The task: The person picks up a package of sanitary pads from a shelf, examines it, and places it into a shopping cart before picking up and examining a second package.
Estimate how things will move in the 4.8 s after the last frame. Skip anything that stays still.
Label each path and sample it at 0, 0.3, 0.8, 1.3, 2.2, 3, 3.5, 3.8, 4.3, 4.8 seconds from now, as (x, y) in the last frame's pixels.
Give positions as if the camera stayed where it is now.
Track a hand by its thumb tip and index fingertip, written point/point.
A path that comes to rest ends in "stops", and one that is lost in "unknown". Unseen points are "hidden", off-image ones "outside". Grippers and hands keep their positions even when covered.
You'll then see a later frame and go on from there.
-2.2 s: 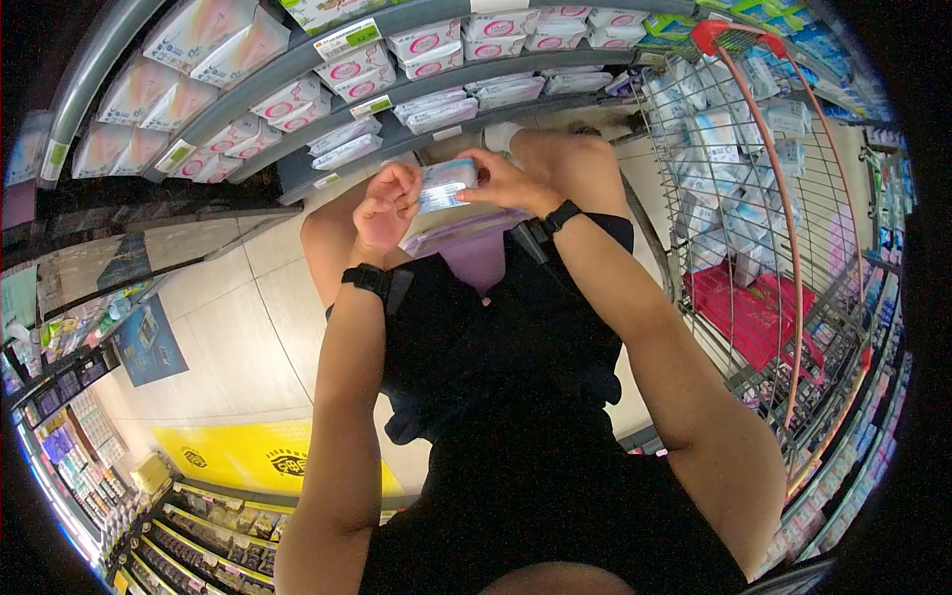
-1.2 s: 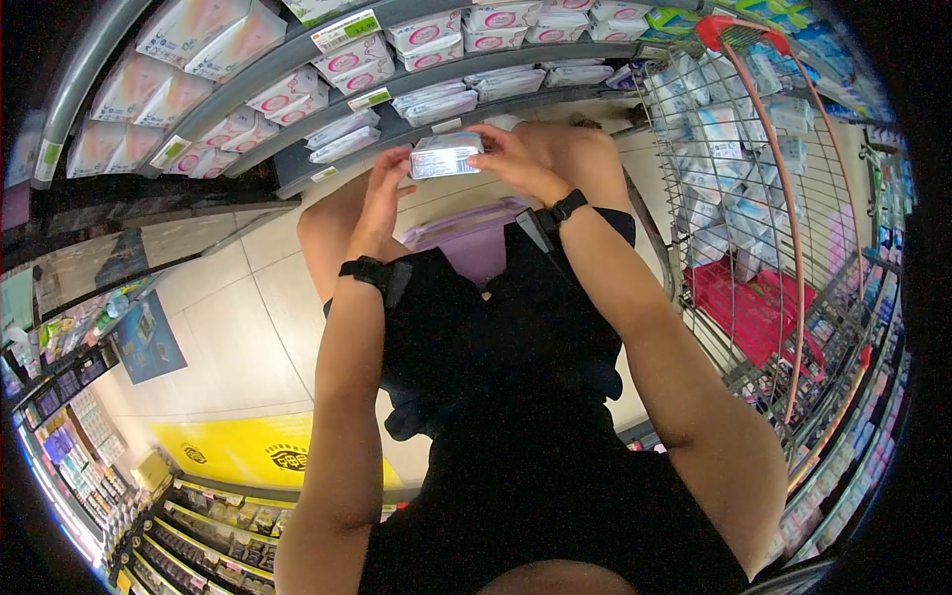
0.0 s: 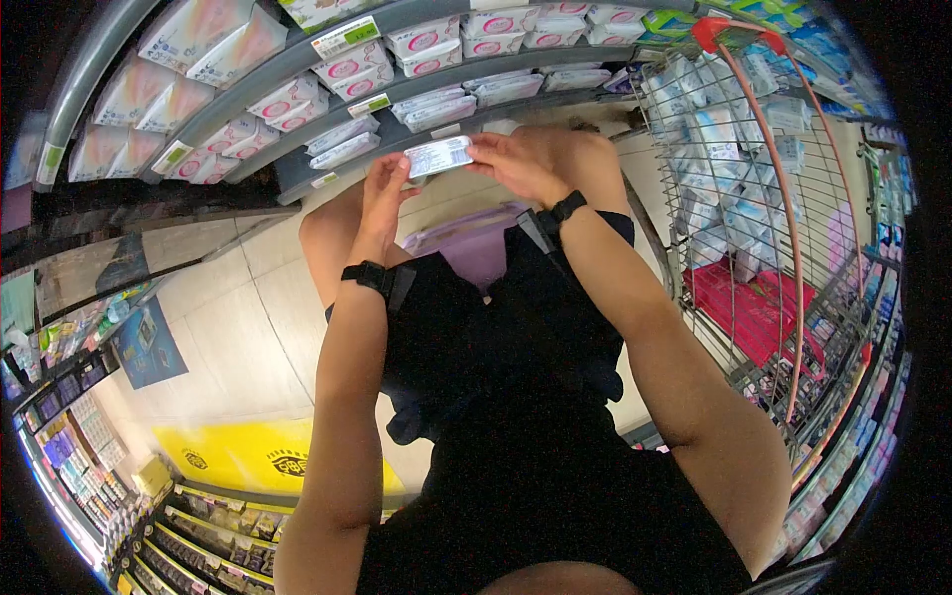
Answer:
small blue and white pad pack: (439, 156) (448, 152) (813, 116) hidden hidden hidden hidden hidden hidden hidden
left hand: (403, 161)/(404, 157) (386, 159)/(407, 151) (384, 160)/(427, 149) (394, 172)/(429, 164) unknown
right hand: (470, 149)/(462, 143) (480, 145)/(468, 138) (755, 95)/(727, 49) (510, 110)/(498, 119) (521, 118)/(504, 126) (505, 140)/(497, 149) (497, 150)/(488, 154) (500, 151)/(491, 155) stops

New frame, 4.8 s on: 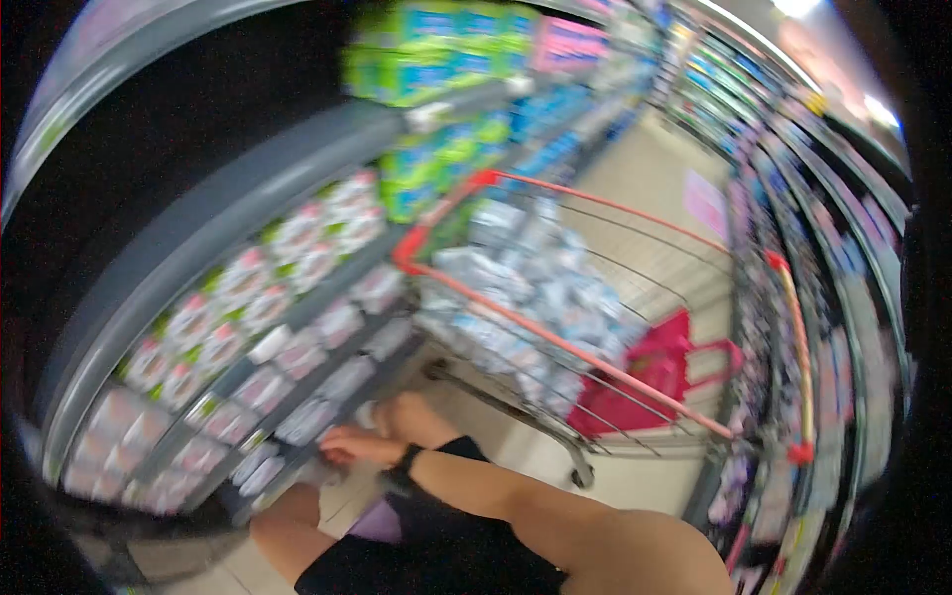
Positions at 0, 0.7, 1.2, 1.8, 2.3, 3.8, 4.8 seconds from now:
green and white ABC sanitary pad pack: (351, 196) (351, 196) (351, 196) (351, 196) (351, 196) (365, 213) (188, 449)
left hand: (258, 448)/(281, 411) (350, 434)/(370, 408) (341, 433)/(363, 414) (312, 455)/(338, 433) (283, 478)/(311, 455) unknown
right hand: (322, 446)/(327, 451) (298, 459)/(304, 464) (293, 447)/(295, 454) (321, 414)/(319, 424) (340, 274)/(341, 264) (356, 218)/(400, 175) (219, 480)/(195, 406)

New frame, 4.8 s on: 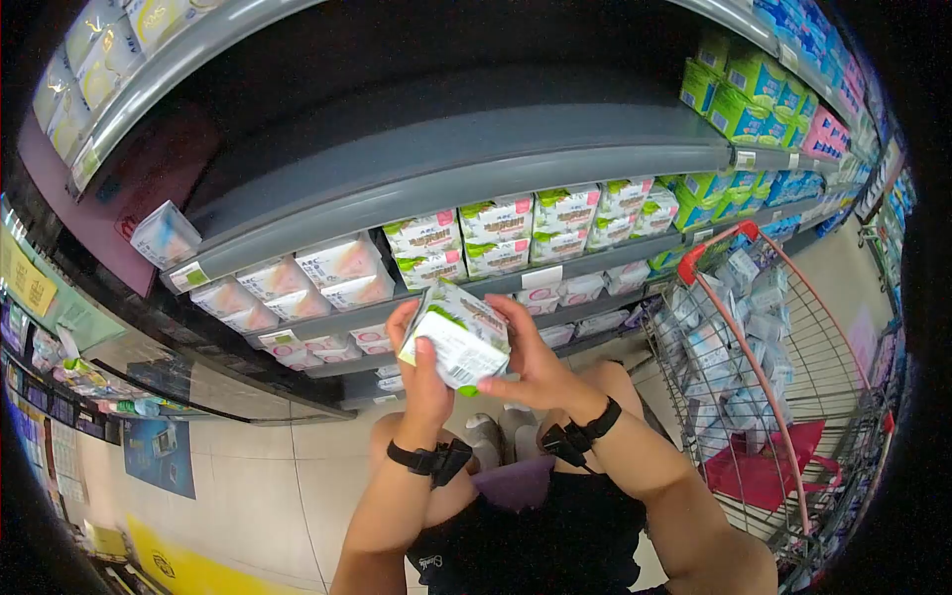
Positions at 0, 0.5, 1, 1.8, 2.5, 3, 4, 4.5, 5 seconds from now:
green and white ABC sanitary pad pack: (457, 338) (522, 343) (499, 345) (498, 331) (495, 339) (458, 343) (440, 340) stops
left hand: (421, 339)/(417, 303) (529, 384)/(482, 309) (516, 376)/(464, 312) (488, 351)/(449, 296) (477, 352)/(454, 305) (426, 336)/(417, 306) (393, 330)/(407, 306) (393, 328)/(411, 305) (396, 326)/(415, 304)
right hand: (483, 382)/(492, 301) (559, 319)/(531, 304) (544, 343)/(517, 297) (543, 334)/(537, 291) (546, 334)/(518, 291) (507, 345)/(499, 304) (480, 337)/(480, 296) stops

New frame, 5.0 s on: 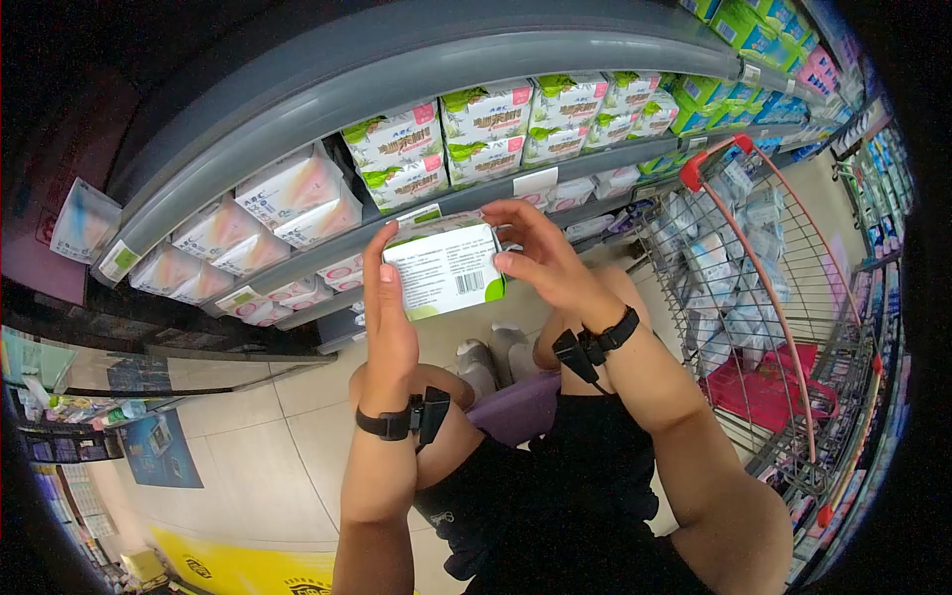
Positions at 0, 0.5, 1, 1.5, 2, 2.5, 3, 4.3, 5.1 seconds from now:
green and white ABC sanitary pad pack: (443, 266) (436, 268) (441, 271) (431, 276) (457, 259) (533, 237) (532, 245) (514, 250) (516, 244)
right hand: (496, 261)/(485, 213) (487, 261)/(475, 213) (503, 249)/(483, 212) (485, 268)/(471, 221) (500, 258)/(497, 210) (580, 222)/(541, 198) (566, 268)/(545, 189) (551, 281)/(552, 184) (563, 274)/(554, 193)

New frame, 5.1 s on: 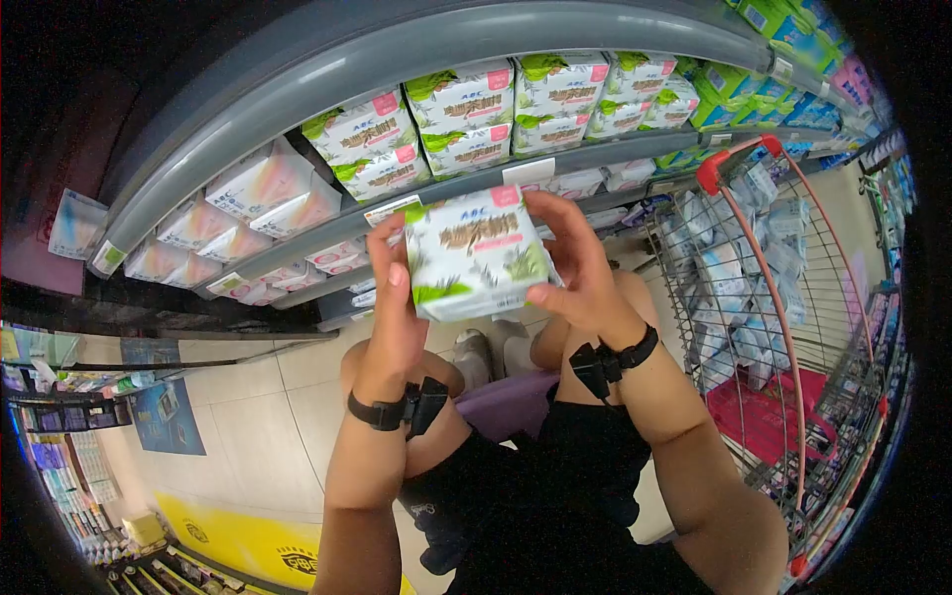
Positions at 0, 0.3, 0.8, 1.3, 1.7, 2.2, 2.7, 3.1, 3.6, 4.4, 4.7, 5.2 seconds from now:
green and white ABC sanitary pad pack: (474, 254) (490, 230) (486, 243) (492, 256) (517, 249) (489, 244) (497, 264) (490, 272) (472, 233) (793, 239) stops
left hand: (394, 261)/(403, 213) (422, 263)/(398, 215) (424, 255)/(419, 239) (430, 260)/(426, 231) (480, 308)/(458, 217) (430, 267)/(444, 227) (477, 263)/(470, 266) (495, 273)/(467, 226) (479, 246)/(463, 220) (532, 286)/(530, 269) (530, 300)/(525, 280) (493, 314)/(488, 292)
right hand: (526, 292)/(528, 194) (576, 243)/(540, 182) (548, 239)/(553, 236) (552, 235)/(557, 242) (573, 210)/(554, 210) (555, 263)/(532, 204) (570, 215)/(524, 247) (567, 233)/(532, 226) (589, 262)/(574, 177) (684, 170)/(657, 159) (642, 126)/(679, 79) (621, 90)/(663, 64)

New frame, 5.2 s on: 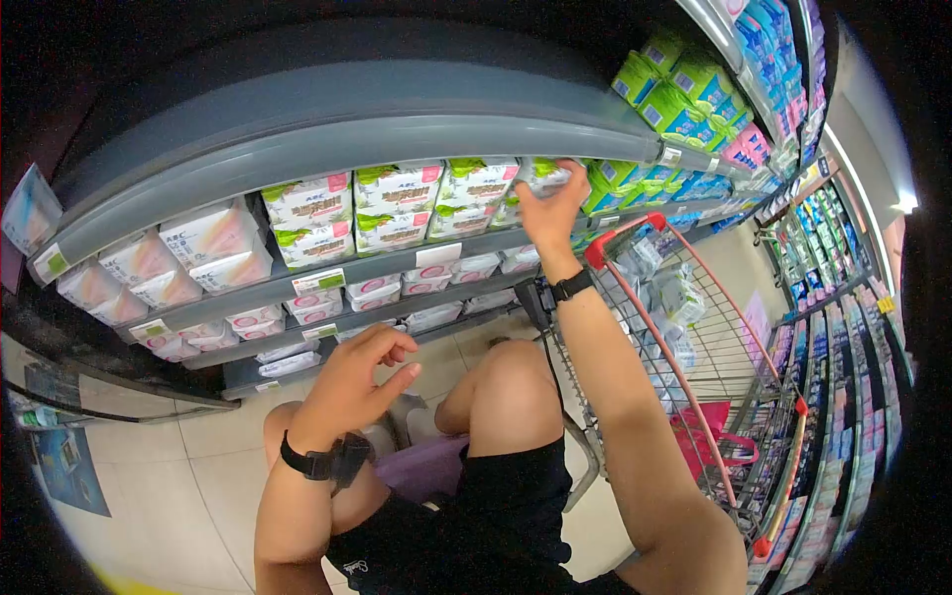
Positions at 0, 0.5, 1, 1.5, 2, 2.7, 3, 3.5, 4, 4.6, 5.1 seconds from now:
green and white ABC sanitary pad pack: (544, 176) (475, 280) (371, 318) (429, 296) (420, 329) (414, 320) (416, 313) (404, 316) (406, 319) (409, 316) (424, 316)
left hand: (416, 370)/(412, 351) (418, 393)/(394, 310) (366, 332)/(318, 269) (427, 356)/(384, 300) (442, 365)/(396, 292) (419, 352)/(371, 282) (384, 330)/(344, 276) (377, 332)/(333, 283) (381, 333)/(343, 279) (392, 346)/(357, 289) (409, 367)/(368, 286)
right hand: (525, 185)/(564, 163) (511, 283)/(479, 250) (420, 326)/(398, 273) (446, 337)/(457, 263) (447, 357)/(448, 273) (457, 312)/(432, 288) (469, 308)/(444, 274) (458, 319)/(436, 283) (450, 332)/(431, 300) (461, 326)/(438, 282) (474, 307)/(446, 275)

